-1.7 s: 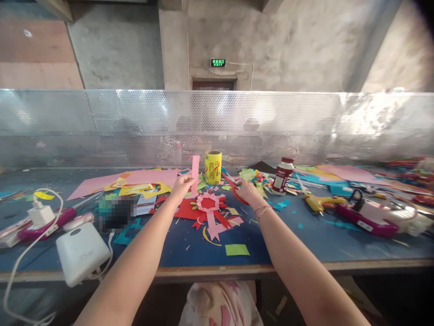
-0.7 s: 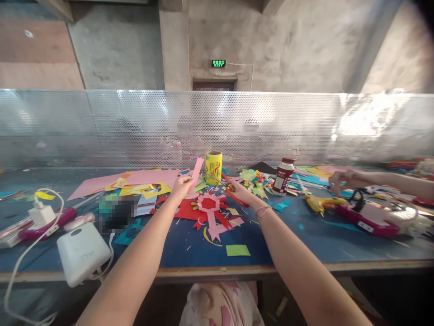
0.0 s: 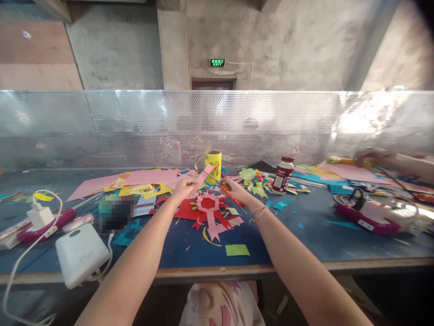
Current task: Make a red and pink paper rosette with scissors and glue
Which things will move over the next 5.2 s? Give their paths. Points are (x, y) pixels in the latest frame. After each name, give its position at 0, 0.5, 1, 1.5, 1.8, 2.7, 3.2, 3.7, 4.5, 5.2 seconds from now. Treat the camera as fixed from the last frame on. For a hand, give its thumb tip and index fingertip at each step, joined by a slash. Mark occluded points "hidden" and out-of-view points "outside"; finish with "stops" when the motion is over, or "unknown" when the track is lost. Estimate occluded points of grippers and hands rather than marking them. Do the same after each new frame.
pink paper strip: (202, 179) (203, 180) (204, 180) (204, 181) (204, 181) (204, 181) (204, 181) (204, 181) (197, 177) (207, 187)
yellow-handled scissors: (220, 183) (219, 182) (219, 182) (219, 182) (219, 182) (219, 182) (219, 182) (218, 182) (237, 188) (255, 193)
left hand: (199, 184)/(200, 186) (201, 185)/(202, 187) (201, 186)/(202, 188) (201, 186)/(202, 188) (200, 186)/(202, 187) (199, 186)/(202, 187) (200, 186)/(202, 187) (200, 186)/(202, 187) (197, 184)/(198, 184) (206, 189)/(205, 190)

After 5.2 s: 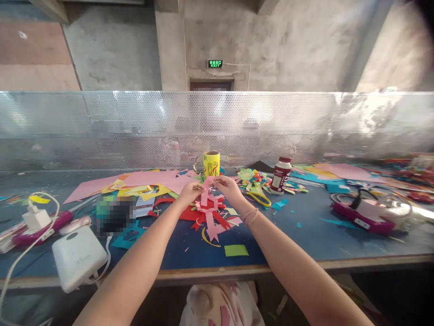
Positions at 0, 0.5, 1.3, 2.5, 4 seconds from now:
red and pink paper rosette: (207, 206) (207, 206) (207, 206) (207, 206) (211, 187)
left hand: (205, 190)/(204, 190) (205, 188)/(206, 183) (207, 189)/(205, 180) (208, 186)/(206, 184) unknown
right hand: (212, 182)/(211, 183) (206, 190)/(205, 190) (207, 188)/(211, 183) (208, 184)/(208, 186) (217, 179)/(221, 177)

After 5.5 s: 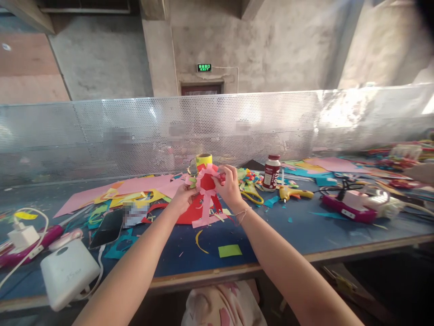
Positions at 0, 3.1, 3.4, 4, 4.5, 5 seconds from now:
pink paper strip: (188, 181) (190, 184) (190, 185) (195, 188) (206, 192) (206, 191)
red and pink paper rosette: (207, 183) (206, 206) stops
yellow hot glue gun: (291, 193) (287, 194) (276, 189) (250, 175) (240, 182) (236, 183)
left hand: (202, 188)/(199, 183) (195, 184)/(191, 185) (195, 183)/(193, 186) (200, 187)/(198, 189) (209, 191)/(209, 193) (210, 191)/(208, 192)
right hand: (216, 177)/(219, 166) (294, 186)/(298, 196) unknown

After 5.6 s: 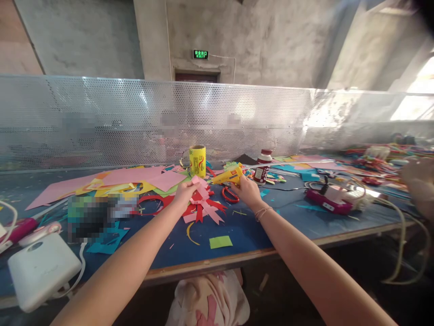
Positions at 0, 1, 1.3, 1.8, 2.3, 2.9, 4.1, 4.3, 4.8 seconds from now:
pink paper strip: (198, 184) (193, 181) (193, 181) (193, 182) (194, 182) (193, 181) (193, 178) stops
yellow hot glue gun: (229, 176) (242, 184) (245, 187) stops
left hand: (202, 183)/(201, 185) (198, 180)/(195, 184) (199, 182)/(195, 186) (200, 185)/(197, 189) (200, 184)/(195, 192) (195, 178)/(194, 186) (198, 180)/(196, 178) stops
right hand: (231, 183)/(236, 181) (240, 186)/(249, 181) (211, 177)/(210, 179) (193, 180)/(198, 181) (198, 179)/(201, 180) (203, 182)/(205, 179) (202, 183)/(205, 175) (202, 183)/(204, 174) (203, 180)/(207, 170)

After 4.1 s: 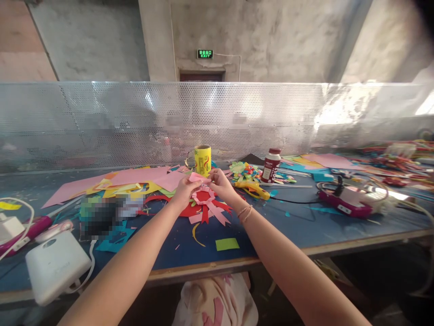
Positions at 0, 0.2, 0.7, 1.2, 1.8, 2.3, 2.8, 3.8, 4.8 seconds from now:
yellow hot glue gun: (252, 188) (252, 188) (252, 188) (252, 188) (252, 188) hidden hidden (234, 173) (231, 174)
left hand: (204, 180)/(202, 178) (204, 181)/(200, 179) (203, 179)/(200, 178) (203, 178)/(201, 177) (203, 178)/(202, 175) (199, 177)/(195, 176) (196, 178)/(191, 179) (204, 183)/(200, 184) (205, 184)/(201, 185)
right hand: (207, 183)/(210, 175) (207, 183)/(210, 174) (208, 181)/(213, 171) (207, 181)/(211, 170) (207, 181)/(211, 171) (232, 178)/(238, 172) unknown

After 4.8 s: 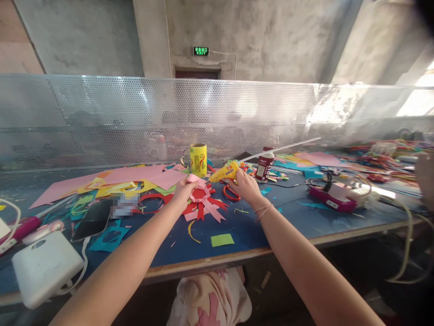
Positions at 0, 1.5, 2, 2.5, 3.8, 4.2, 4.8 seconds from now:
pink paper strip: (195, 180) (196, 175) (211, 169) (214, 167) (216, 158) (194, 172) (196, 174)
red and pink paper rosette: (199, 196) (199, 196) (200, 197) (205, 201) (178, 164) (170, 158) (183, 161)
yellow hot glue gun: (227, 171) (251, 188) stops
left hand: (200, 181)/(196, 183) (191, 183)/(188, 179) (196, 193)/(193, 188) (201, 196)/(199, 183) (176, 169)/(170, 163) (168, 164)/(167, 161) (179, 167)/(177, 164)
right hand: (229, 179)/(234, 177) (193, 174)/(195, 173) (209, 165)/(212, 166) (213, 162)/(216, 164) (219, 159)/(224, 157) (197, 173)/(202, 169) (196, 174)/(199, 170)

